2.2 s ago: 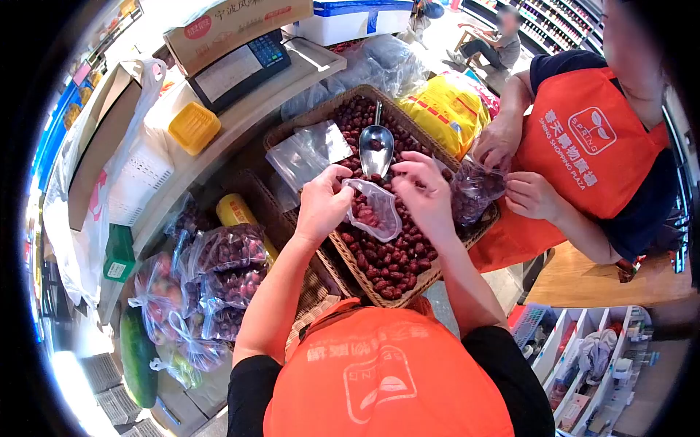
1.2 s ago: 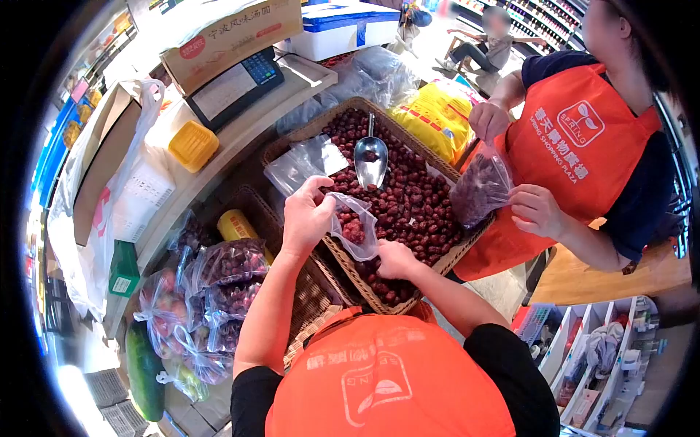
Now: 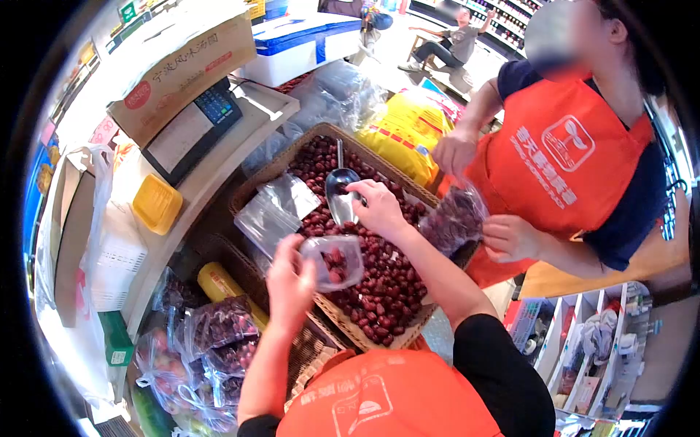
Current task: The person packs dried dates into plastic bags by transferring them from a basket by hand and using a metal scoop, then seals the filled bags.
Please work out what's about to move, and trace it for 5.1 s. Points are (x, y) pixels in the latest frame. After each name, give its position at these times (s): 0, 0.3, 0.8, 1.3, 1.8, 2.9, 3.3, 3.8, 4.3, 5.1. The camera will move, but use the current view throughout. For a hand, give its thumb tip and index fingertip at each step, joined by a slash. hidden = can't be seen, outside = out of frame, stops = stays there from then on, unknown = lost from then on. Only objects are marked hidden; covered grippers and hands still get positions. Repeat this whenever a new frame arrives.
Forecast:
clear zip bag of dates: (334, 262) (336, 271) (329, 273) (331, 281) (332, 271) (332, 265) (328, 278) (332, 257) (307, 254) (323, 252)
metal scoop: (341, 192) (341, 200) (364, 209) (362, 231) (325, 184) (399, 248) (371, 272) (398, 246) (397, 290) (328, 209)
left hand: (305, 260)/(301, 242) (310, 279)/(308, 268) (300, 270)/(301, 269) (307, 275)/(306, 271) (310, 266)/(308, 262) (310, 235)/(310, 232) (318, 244)/(317, 236) (308, 230)/(307, 229) (276, 241)/(279, 244) (292, 249)/(291, 248)
right hand: (356, 202)/(351, 189) (343, 185)/(333, 169) (365, 197)/(378, 191) (377, 243)/(391, 248) (326, 200)/(335, 211) (445, 294)/(435, 289) (429, 297)/(438, 290) (464, 269)/(476, 260) (428, 307)/(438, 311) (329, 231)/(336, 236)

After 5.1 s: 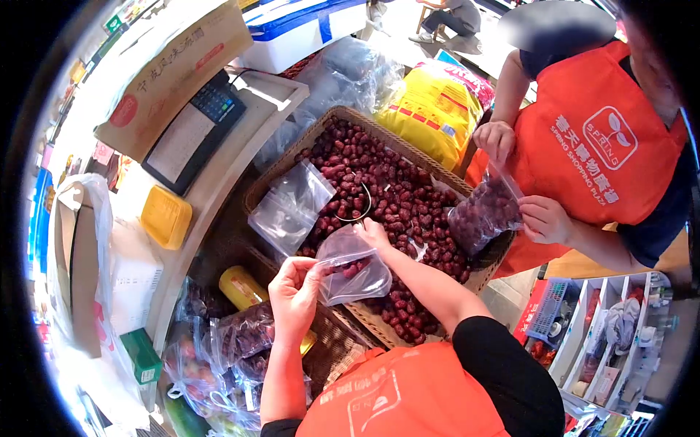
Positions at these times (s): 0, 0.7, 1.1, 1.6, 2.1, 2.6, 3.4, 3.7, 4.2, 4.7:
clear zip bag of dates: (352, 267) (357, 270) (367, 268) (359, 277) (366, 289) (397, 284) (351, 274) (352, 287) (356, 284) (358, 276)
metal scoop: (351, 201) (398, 210) (435, 263) (418, 321) (410, 321) (417, 306) (439, 302) (413, 267) (355, 185) (378, 196)
left hand: (317, 266)/(316, 265) (328, 253)/(329, 254) (340, 246)/(340, 246) (346, 257)/(346, 254) (360, 271)/(358, 266) (362, 267)/(359, 263) (316, 257)/(320, 256) (319, 270)/(323, 269) (331, 275)/(333, 274) (330, 251)/(332, 249)
right hand: (354, 226)/(361, 229) (415, 252)/(413, 252) (465, 307)/(456, 305) (459, 351)/(452, 346) (453, 347)/(462, 351) (457, 309)/(469, 295) (476, 325)/(485, 327) (435, 287)/(443, 291) (363, 208)/(374, 213) (403, 233)/(400, 235)

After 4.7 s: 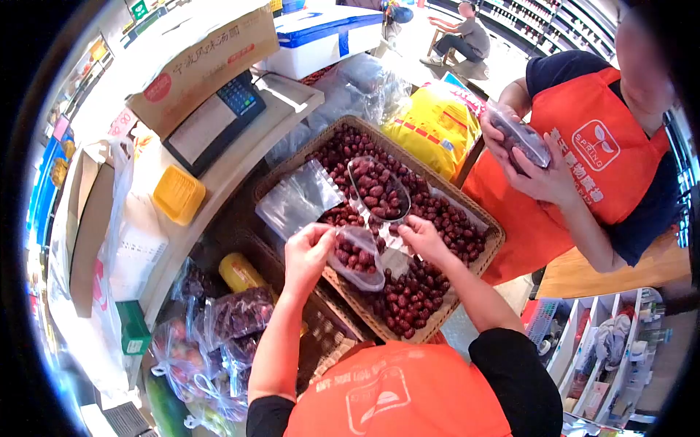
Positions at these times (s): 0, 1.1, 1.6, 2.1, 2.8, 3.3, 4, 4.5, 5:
clear zip bag of dates: (355, 258) (357, 258) (360, 250) (366, 254) (365, 258) (373, 287) (375, 311) (369, 309) (393, 375)
metal scoop: (380, 191) (400, 272) (421, 267) (424, 216) (395, 223) stops
left hand: (333, 232)/(335, 231) (346, 232)/(347, 231) (346, 228)/(345, 228) (346, 230)/(346, 229) (351, 253)/(343, 248) (331, 271)/(331, 267) (332, 302)/(341, 301) (356, 311)/(350, 289) (360, 371)/(360, 370)
right hand: (399, 228)/(396, 231) (442, 304)/(460, 316) (471, 302)/(485, 298) (452, 257)/(458, 258) (388, 246)/(391, 250) (416, 256)/(417, 264) (409, 284)/(399, 282) (398, 295)/(389, 294) (423, 349)/(409, 350)

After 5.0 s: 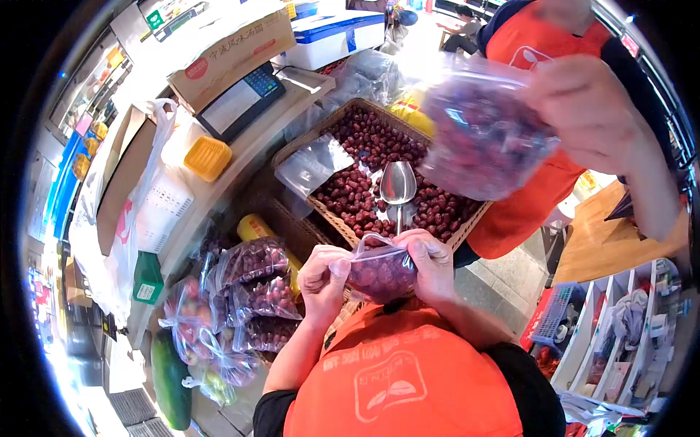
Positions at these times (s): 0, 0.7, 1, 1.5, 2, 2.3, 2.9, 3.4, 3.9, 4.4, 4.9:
clear zip bag of dates: (382, 270) (325, 311) (332, 315) (329, 299) (325, 302) (320, 303) (329, 302) (337, 297) (317, 305) (310, 304) (307, 306)
left hand: (348, 260)/(350, 262) (306, 303)/(305, 308) (321, 307)/(319, 310) (307, 300)/(306, 304) (304, 297)/(310, 289) (301, 295)/(308, 296) (309, 294)/(314, 294) (310, 291)/(315, 294) (298, 308)/(305, 312) (291, 297)/(295, 294) (285, 305)/(282, 301)
right hand: (410, 241)/(397, 244) (334, 294)/(329, 285) (339, 306)/(345, 294) (347, 305)/(330, 268) (338, 289)/(341, 289) (323, 282)/(318, 282) (340, 289)/(333, 283) (347, 254)/(346, 215) (339, 301)/(337, 297) (308, 285)/(307, 278) (309, 289)/(311, 286)

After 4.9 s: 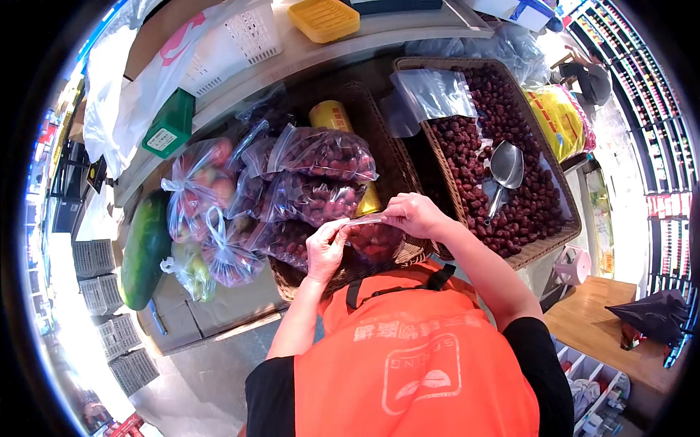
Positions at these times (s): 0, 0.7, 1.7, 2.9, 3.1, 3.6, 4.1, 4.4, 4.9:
left hand: (349, 227)/(346, 220) (347, 239)/(348, 237) (347, 237)/(344, 238) (345, 235)/(344, 235) (344, 235)/(343, 235) (341, 235)/(340, 234) stops
right hand: (386, 222)/(388, 219) (388, 219)/(392, 217) (407, 216)/(413, 215) (408, 214)/(412, 215) (410, 215)/(407, 209) (411, 223)/(410, 216) (408, 216)/(407, 212) (408, 216)/(403, 207) (407, 218)/(406, 213)

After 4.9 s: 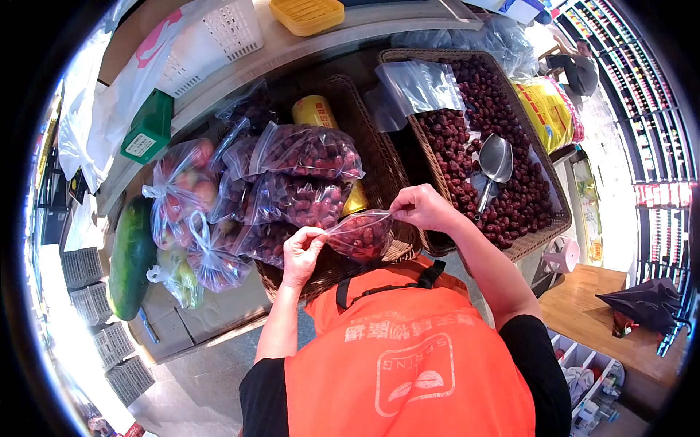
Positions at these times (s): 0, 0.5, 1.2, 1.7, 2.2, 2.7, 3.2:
clear zip bag of dates: (361, 236) (361, 236) (361, 237) (360, 239) (351, 251) (352, 251) (354, 243)
right hand: (396, 217)/(395, 211) (399, 216)/(399, 211) (392, 215)/(393, 210) (379, 222)/(374, 211) (339, 236)/(341, 230) (348, 232)/(345, 227) (365, 223)/(363, 217)

